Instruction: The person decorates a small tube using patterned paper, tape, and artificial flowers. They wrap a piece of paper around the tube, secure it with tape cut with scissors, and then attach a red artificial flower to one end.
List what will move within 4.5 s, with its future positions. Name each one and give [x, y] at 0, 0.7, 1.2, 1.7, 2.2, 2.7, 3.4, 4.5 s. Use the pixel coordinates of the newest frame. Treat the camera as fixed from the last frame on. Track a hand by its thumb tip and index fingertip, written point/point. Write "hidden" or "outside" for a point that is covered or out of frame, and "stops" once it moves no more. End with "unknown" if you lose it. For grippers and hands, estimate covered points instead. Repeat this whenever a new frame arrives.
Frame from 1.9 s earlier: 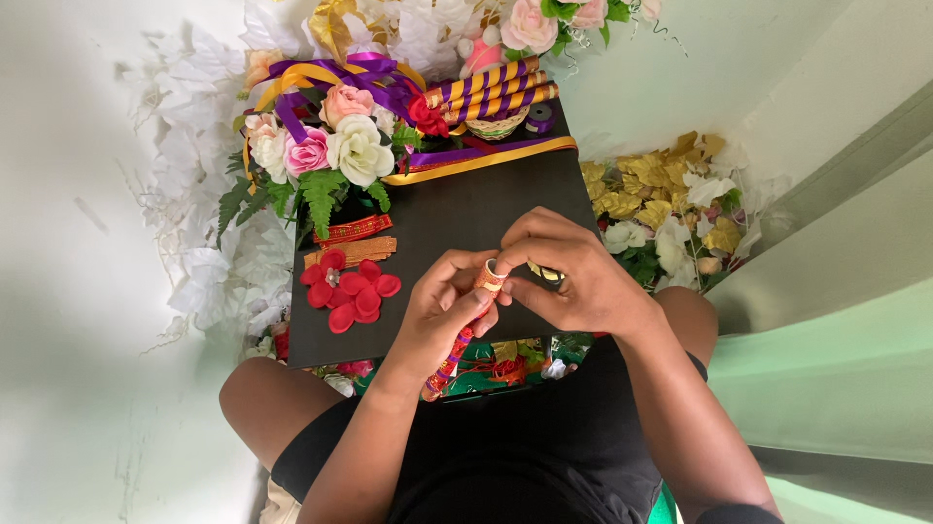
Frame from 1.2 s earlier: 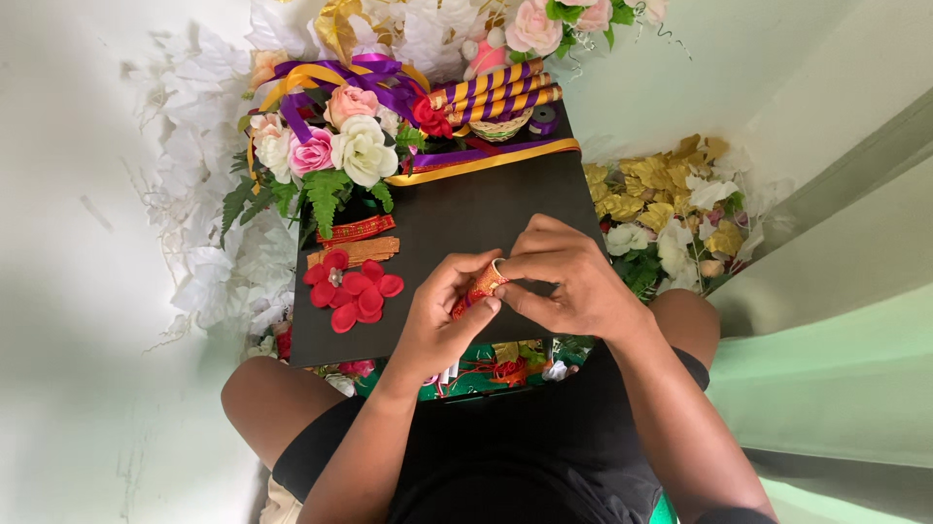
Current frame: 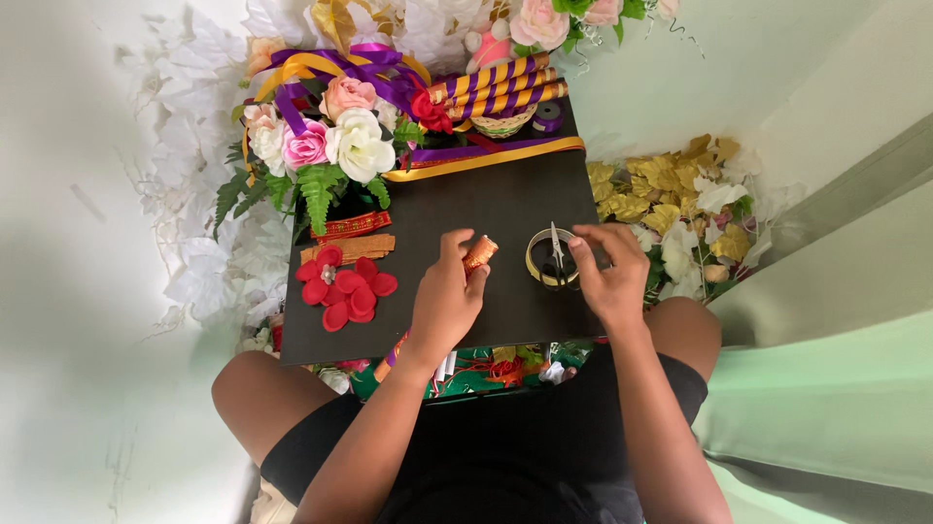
tube wrapped in red, gold and purple patterned paper: [434, 309] [451, 282] stops
red artificial flower with pearl center: [341, 303] [341, 303] [341, 303] [327, 304] [289, 289] [441, 339] [378, 258] [374, 252]
red artificial flower with pearl center: [367, 284] [367, 284] [367, 284] [367, 284] [367, 284] [367, 284] [367, 284] [314, 280]
left hand: [481, 269]/[470, 238] [489, 247]/[486, 226] [327, 280]/[331, 267] [333, 300]/[336, 299] [286, 293]/[293, 290] [446, 334]/[450, 333] [336, 310]/[322, 298] [307, 287]/[302, 279]
right hand: [572, 238]/[574, 229] [572, 252]/[575, 239] [601, 249]/[596, 240] [599, 256]/[594, 247] [599, 259]/[596, 246] [456, 346]/[459, 294] [388, 252]/[384, 241] [381, 284]/[378, 276]

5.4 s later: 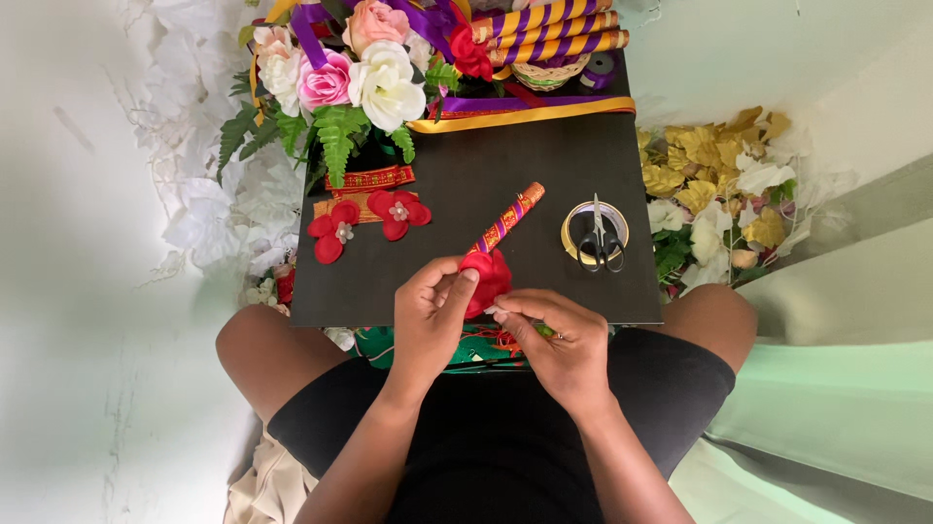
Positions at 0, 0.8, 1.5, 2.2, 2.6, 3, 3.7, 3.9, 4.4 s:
tube wrapped in red, gold and purple patterned paper: [493, 237] [493, 237] [493, 237] [493, 237] [493, 237] [484, 244] [497, 264] [483, 279] [484, 285]
red artificial flower with pearl center: [485, 278] [490, 280] [487, 279] [495, 294] [513, 301] [578, 291] [625, 323] [624, 326] [610, 322]
left hand: [474, 271]/[482, 262] [475, 275]/[485, 266] [473, 272]/[483, 262] [513, 303]/[514, 277] [512, 296]/[531, 283] [522, 245]/[507, 205] [510, 285]/[518, 257] [502, 301]/[512, 269] [502, 305]/[516, 279]
right hand: [495, 311]/[495, 302] [500, 303]/[496, 299] [500, 304]/[499, 299] [504, 304]/[513, 280] [519, 301]/[527, 288] [599, 292]/[595, 295] [650, 315]/[650, 310] [647, 325]/[649, 311] [631, 326]/[626, 304]

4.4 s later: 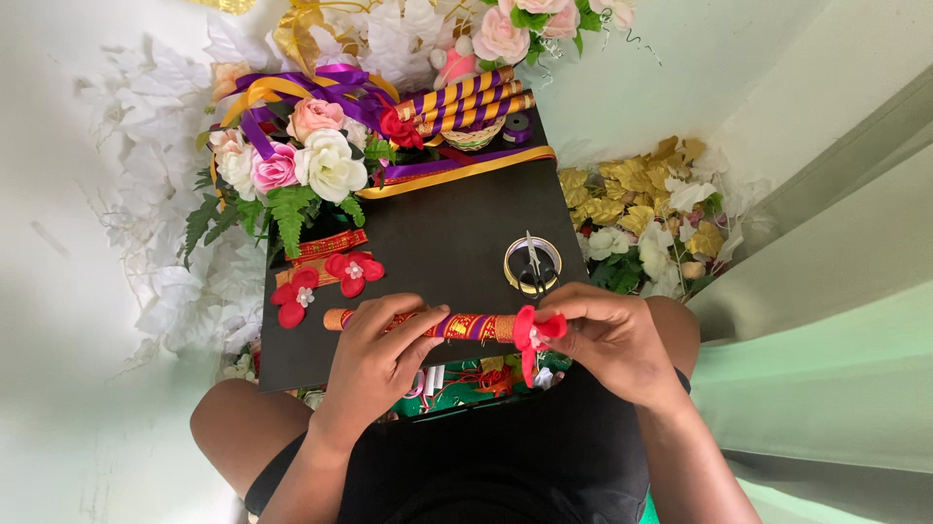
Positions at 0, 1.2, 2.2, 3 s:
tube wrapped in red, gold and purple patterned paper: [433, 325] [424, 329] [440, 333] [468, 295]
red artificial flower with pearl center: [536, 338] [539, 327] [540, 329] [437, 209]
left hand: [438, 336]/[445, 310] [433, 338]/[444, 316] [447, 342]/[452, 319] [459, 312]/[454, 283]
right hand: [547, 337]/[537, 318] [535, 329]/[543, 254] [531, 323]/[529, 264] [469, 328]/[476, 279]

